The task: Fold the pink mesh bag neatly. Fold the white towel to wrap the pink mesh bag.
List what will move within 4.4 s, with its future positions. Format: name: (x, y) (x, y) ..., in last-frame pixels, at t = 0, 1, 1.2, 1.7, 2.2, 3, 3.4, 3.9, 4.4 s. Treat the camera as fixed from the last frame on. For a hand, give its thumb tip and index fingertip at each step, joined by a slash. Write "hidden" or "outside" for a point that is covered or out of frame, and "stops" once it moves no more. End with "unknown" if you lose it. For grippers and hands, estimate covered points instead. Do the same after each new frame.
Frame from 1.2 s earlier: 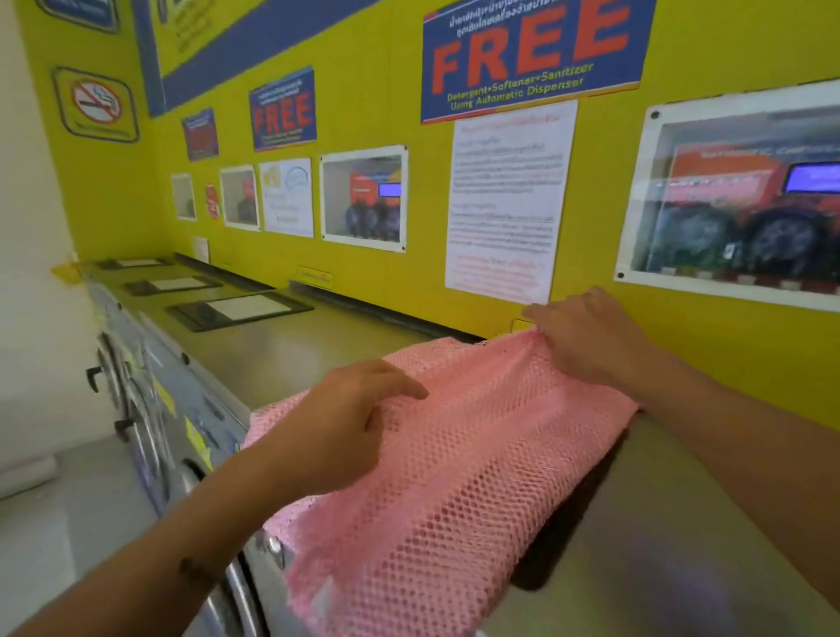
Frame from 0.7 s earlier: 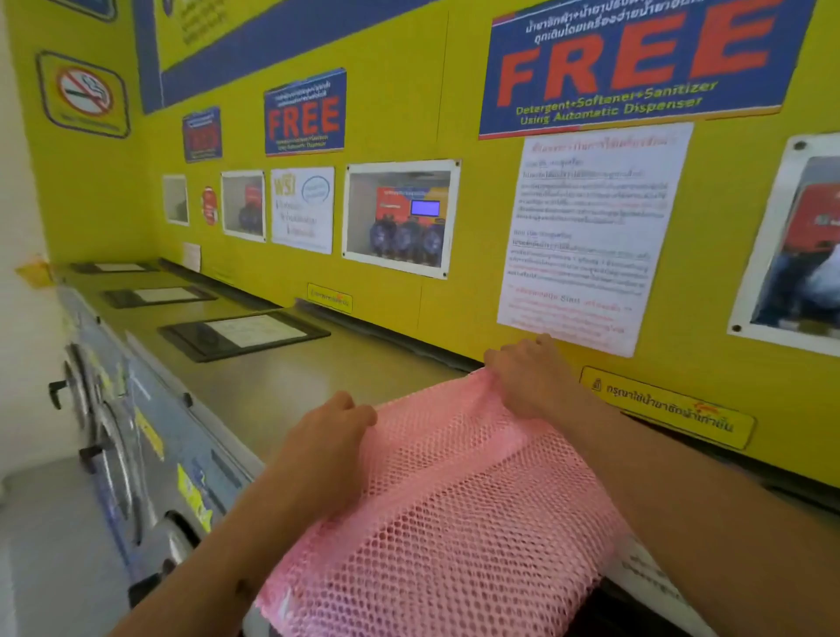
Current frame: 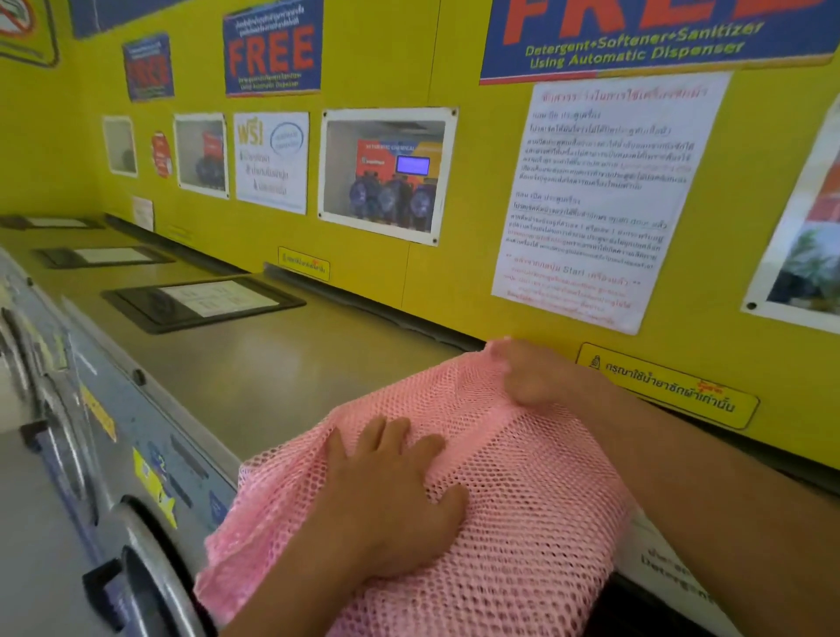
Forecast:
pink mesh bag: (446, 493) (460, 548) outside outside outside outside outside outside outside
white towel: hidden hidden hidden hidden outside (780, 580) (448, 523) (425, 549) (446, 512)
left hand: (463, 484)/(443, 429) (423, 396)/(441, 373) (605, 430)/(631, 413) outside outside (591, 419)/(596, 361) (309, 454)/(315, 445) (270, 475)/(300, 449) outside/(308, 493)
right hand: (508, 377)/(491, 352) (578, 440)/(562, 397) (775, 519)/(719, 464) outside outside (839, 353)/outside (463, 491)/(458, 436) (453, 503)/(449, 483) outside/(376, 552)

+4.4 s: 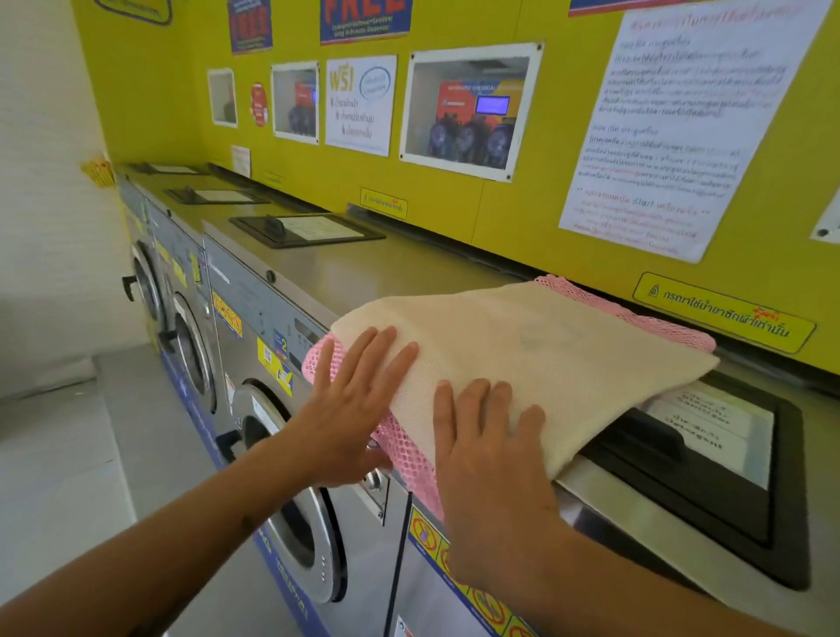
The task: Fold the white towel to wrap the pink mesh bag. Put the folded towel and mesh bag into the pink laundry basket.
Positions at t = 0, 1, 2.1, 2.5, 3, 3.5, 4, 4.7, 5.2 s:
pink mesh bag: (407, 453) (527, 314) (540, 340) (530, 341) (517, 336) (519, 339) (579, 379) hidden outside
white towel: (512, 361) (631, 217) (659, 395) (602, 398) (592, 406) (586, 399) (580, 474) outside outside
left hand: (396, 459)/(409, 344) (491, 231)/(505, 235) (549, 344)/(538, 282) (487, 316)/(502, 303) (539, 358)/(512, 315) (484, 319)/(442, 304) (459, 344)/(451, 289) outside/(48, 611) outside
right hand: (441, 485)/(459, 380) (642, 267)/(625, 223) (586, 293)/(568, 272) (605, 315)/(602, 304) (539, 318)/(535, 299) (572, 328)/(553, 303) (578, 361)/(547, 300) outside/(268, 537) outside

